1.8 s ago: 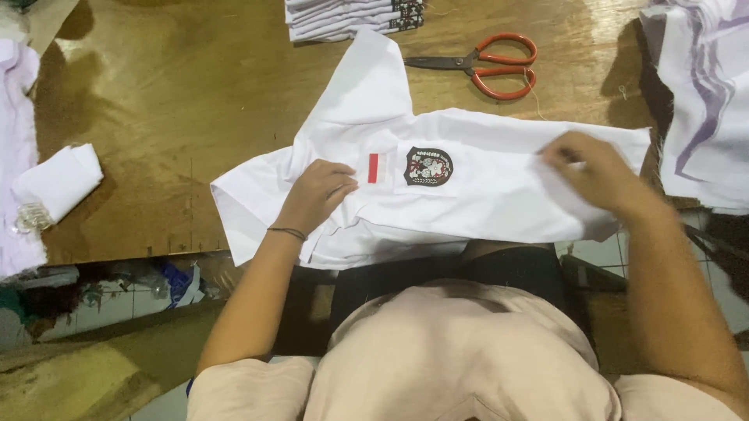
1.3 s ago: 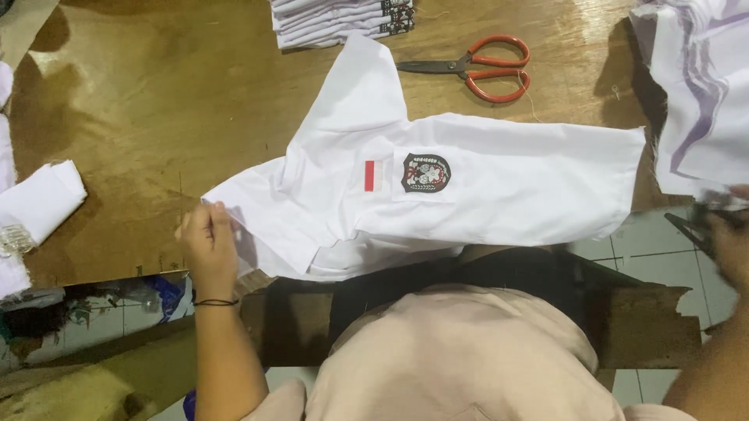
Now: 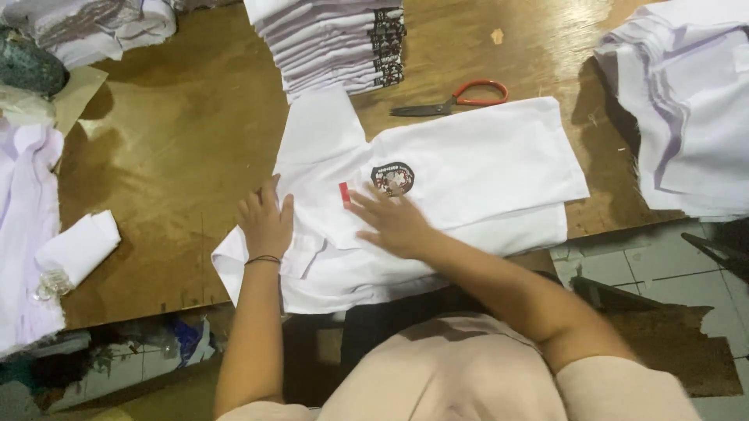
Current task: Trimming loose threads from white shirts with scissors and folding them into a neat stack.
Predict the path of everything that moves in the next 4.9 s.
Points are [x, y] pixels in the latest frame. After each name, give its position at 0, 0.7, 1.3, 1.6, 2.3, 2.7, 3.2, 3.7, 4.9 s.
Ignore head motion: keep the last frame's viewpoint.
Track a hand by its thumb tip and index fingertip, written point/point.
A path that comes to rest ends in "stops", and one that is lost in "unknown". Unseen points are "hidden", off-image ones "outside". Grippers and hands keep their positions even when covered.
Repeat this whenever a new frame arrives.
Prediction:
white short-sleeved shirt with badge: [404, 210] [404, 212] [400, 208] [413, 186] [406, 184] [402, 182] [403, 187] [410, 191] [405, 182]
left hand: [291, 197]/[276, 178] [288, 196]/[279, 178] [258, 169]/[258, 172] [232, 156]/[234, 160] [318, 258]/[304, 232] [323, 264]/[322, 260] [311, 288]/[305, 245] [259, 235]/[271, 222] [277, 222]/[272, 216]
right hand: [361, 230]/[355, 203] [545, 171]/[559, 144] [558, 166]/[568, 167] [631, 98]/[634, 102] [486, 271]/[490, 263] [431, 296]/[446, 283] [508, 291]/[492, 251] [610, 192]/[608, 195] [558, 168]/[576, 174]

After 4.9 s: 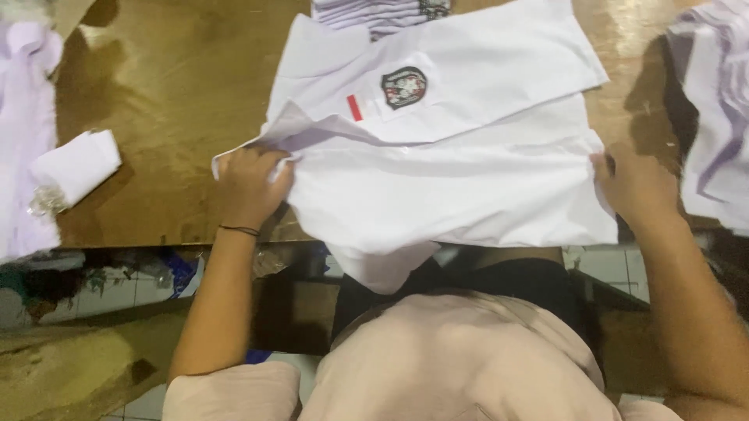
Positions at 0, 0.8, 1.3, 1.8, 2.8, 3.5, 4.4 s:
white short-sleeved shirt with badge: [431, 146] [412, 151] [407, 151] [410, 153] [411, 153] [412, 153] [406, 155]
left hand: [292, 168]/[286, 161] [282, 181]/[285, 174] [290, 183]/[292, 179] [310, 192]/[307, 194] [312, 190]/[307, 181] [321, 188]/[315, 185] [316, 188]/[311, 187]
right hand: [600, 156]/[616, 165] [320, 150]/[316, 142] [305, 181]/[299, 174] [318, 188]/[319, 182] [317, 188]/[314, 180] [320, 193]/[316, 182] [317, 184]/[316, 174]

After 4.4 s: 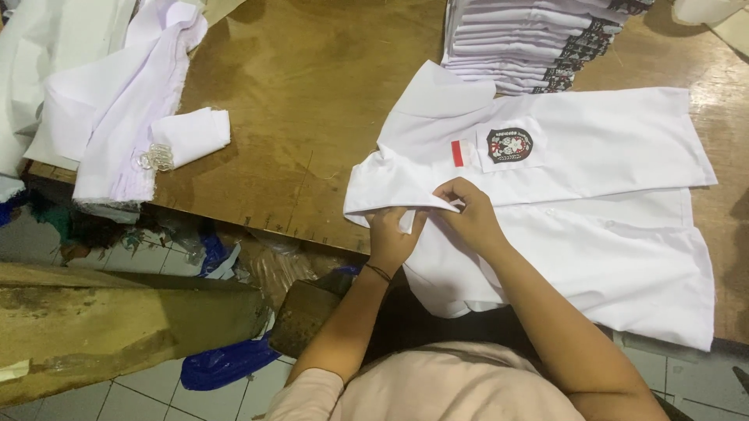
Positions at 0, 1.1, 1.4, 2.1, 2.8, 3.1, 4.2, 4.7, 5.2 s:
white short-sleeved shirt with badge: [529, 202] [527, 208] [529, 205] [532, 206] [533, 203] [535, 204] [541, 202] [547, 204] [547, 204]
left hand: [425, 210]/[420, 207] [430, 199]/[426, 169] [434, 201]/[424, 187] [431, 213]/[423, 199] [426, 205]/[417, 181] [425, 206]/[416, 184] [436, 227]/[440, 190] [428, 198]/[436, 189] [429, 196]/[434, 189]
right hand: [431, 206]/[432, 197] [468, 169]/[465, 173] [455, 192]/[457, 188] [443, 218]/[441, 209] [442, 200]/[443, 196] [442, 204]/[443, 199] [438, 197]/[439, 199] [445, 194]/[446, 191] [444, 193]/[445, 188]

